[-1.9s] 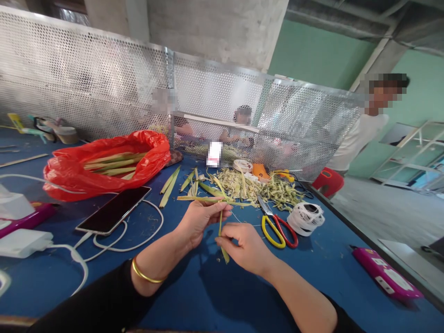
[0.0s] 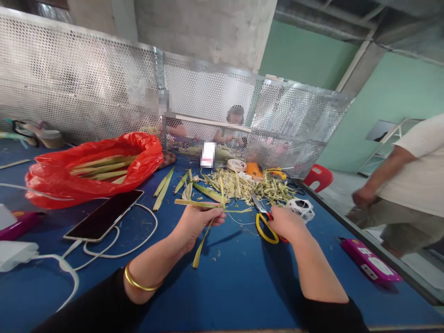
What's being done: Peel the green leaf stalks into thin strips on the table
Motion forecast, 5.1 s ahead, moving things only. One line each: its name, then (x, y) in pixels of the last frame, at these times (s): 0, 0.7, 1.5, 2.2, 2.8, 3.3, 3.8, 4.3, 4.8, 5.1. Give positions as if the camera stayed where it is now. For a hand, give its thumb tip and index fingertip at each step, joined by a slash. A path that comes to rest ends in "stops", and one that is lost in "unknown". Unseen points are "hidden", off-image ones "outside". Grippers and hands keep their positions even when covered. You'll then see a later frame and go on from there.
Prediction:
knotted green leaf strips: (219, 207) (206, 195) (203, 193) (202, 194) (203, 197) (211, 206) (220, 213) (223, 213) (234, 229) (236, 230)
scissors with yellow and red handles: (264, 219) (260, 208) (237, 223) (239, 225) (261, 213) (257, 223) (272, 226) stops
left hand: (223, 209)/(222, 207) (211, 198)/(207, 198) (208, 199)/(209, 201) (207, 200)/(207, 198) (208, 196)/(209, 197) (215, 201)/(216, 207) (224, 212)/(221, 212) (223, 214)/(221, 215) (236, 236)/(233, 243) (241, 230)/(237, 240)
right hand: (268, 219)/(268, 215) (258, 211)/(256, 199) (235, 227)/(233, 209) (237, 228)/(233, 209) (263, 215)/(267, 208) (265, 213)/(265, 215) (224, 215)/(225, 224) (233, 213)/(234, 222) (229, 214)/(236, 221) (229, 210)/(235, 218)

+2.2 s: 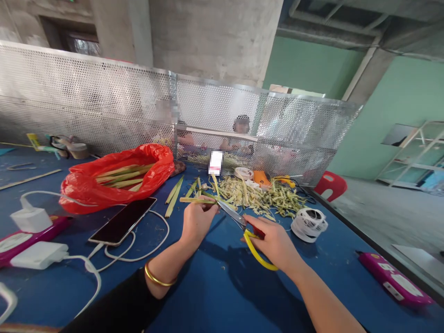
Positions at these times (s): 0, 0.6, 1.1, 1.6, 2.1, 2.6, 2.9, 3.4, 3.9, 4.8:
knotted green leaf strips: (212, 202) (213, 204) (221, 213) (230, 220) (232, 220) (244, 237) (246, 238) (244, 234) (237, 225) (228, 211)
scissors with yellow and red handles: (248, 232) (271, 221) (267, 231) (281, 234) stops
left hand: (217, 207)/(217, 205) (218, 204)/(219, 204) (225, 208)/(226, 214) (234, 219)/(231, 219) (233, 221)/(230, 222) (246, 244)/(243, 251) (251, 238)/(247, 248) (254, 240)/(248, 254) (240, 218)/(244, 234) (227, 209)/(236, 212)
right hand: (247, 236)/(242, 217) (272, 224)/(277, 216) (274, 221)/(274, 223) (234, 222)/(235, 231) (242, 221)/(244, 229) (238, 221)/(245, 229) (239, 217)/(245, 226) (240, 216)/(242, 223) (239, 218)/(243, 228) (236, 222)/(237, 232)

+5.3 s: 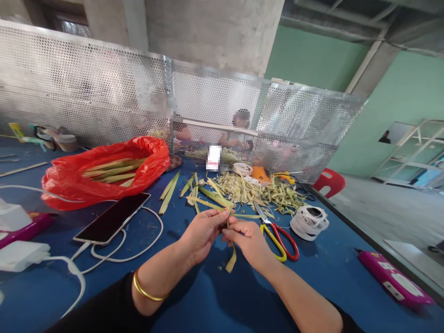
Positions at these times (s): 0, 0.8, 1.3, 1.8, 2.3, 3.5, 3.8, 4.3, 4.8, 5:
knotted green leaf strips: (228, 215) (230, 217) (235, 224) (234, 226) (237, 228) (233, 225) (228, 218) (226, 214) (223, 215) (229, 213)
left hand: (232, 211)/(233, 221) (234, 214)/(229, 225) (239, 220)/(237, 230) (241, 226)/(239, 236) (244, 236)/(246, 246) (240, 227)/(240, 234) (233, 216)/(234, 219) (233, 214)/(233, 217) (229, 211)/(229, 215) (232, 214)/(233, 216)
right hand: (223, 230)/(224, 243) (236, 224)/(242, 240) (240, 211)/(237, 220) (239, 212)/(246, 227) (232, 221)/(240, 231) (237, 215)/(239, 225) (236, 219)/(237, 228) (230, 224)/(234, 232) (230, 226)/(229, 237) (238, 217)/(235, 212)

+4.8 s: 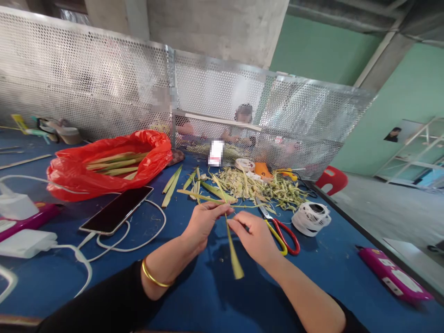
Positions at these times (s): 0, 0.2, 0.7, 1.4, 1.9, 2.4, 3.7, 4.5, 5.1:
knotted green leaf strips: (226, 209) (231, 207) (235, 212) (233, 213) (238, 225) (232, 223) (231, 214) (221, 208) (235, 214)
left hand: (232, 206)/(232, 209) (235, 208)/(235, 210) (239, 215)/(236, 209) (237, 213)/(238, 216) (247, 227)/(245, 234) (239, 217)/(238, 226) (235, 215)/(238, 214) (223, 205)/(222, 203) (240, 219)/(242, 217)
right hand: (233, 219)/(232, 230) (241, 212)/(238, 206) (242, 212)/(238, 213) (243, 212)/(236, 211) (242, 211)/(240, 215) (238, 225)/(234, 228) (237, 217)/(235, 220) (244, 209)/(249, 189) (243, 210)/(246, 218)

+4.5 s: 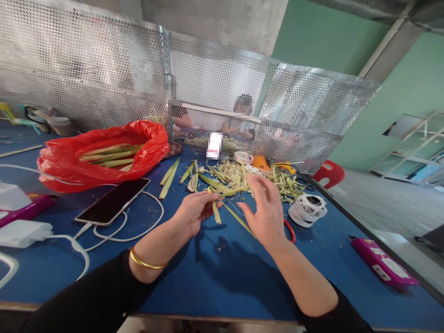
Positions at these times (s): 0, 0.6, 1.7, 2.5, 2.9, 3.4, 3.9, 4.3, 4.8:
knotted green leaf strips: (218, 200) (232, 205) (227, 201) (228, 203) (229, 203) (230, 204) (232, 206) (237, 216) (244, 227)
left hand: (220, 196)/(219, 195) (237, 210)/(239, 208) (231, 205)/(232, 202) (228, 207)/(223, 207) (228, 208)/(224, 208) (228, 209)/(225, 209) (230, 211)/(228, 211) (232, 219)/(238, 219) (249, 235)/(247, 241)
right hand: (241, 200)/(246, 181) (239, 202)/(242, 210) (253, 197)/(241, 197) (240, 208)/(245, 216) (241, 209)/(245, 216) (241, 211)/(243, 217) (241, 208)/(242, 215) (236, 205)/(236, 211) (253, 191)/(252, 196)

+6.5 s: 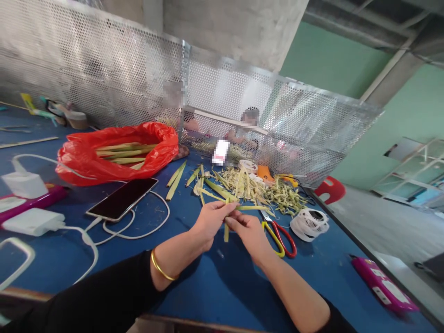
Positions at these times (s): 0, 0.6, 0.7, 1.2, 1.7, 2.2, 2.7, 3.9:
knotted green leaf strips: (232, 206) (235, 204) (236, 204) (234, 202) (238, 216) (239, 215) (240, 214) (222, 206)
left hand: (237, 202)/(237, 209) (240, 200)/(242, 216) (239, 198)/(245, 213) (237, 197)/(238, 208) (245, 212)/(244, 221) (244, 209)/(242, 218) (247, 215)/(241, 217) (232, 202)/(226, 206)
right hand: (227, 218)/(227, 227) (232, 215)/(231, 225) (234, 214)/(233, 224) (234, 220)/(234, 231) (248, 205)/(246, 211) (252, 202)/(251, 208) (254, 202)/(252, 208) (247, 188)/(251, 182)

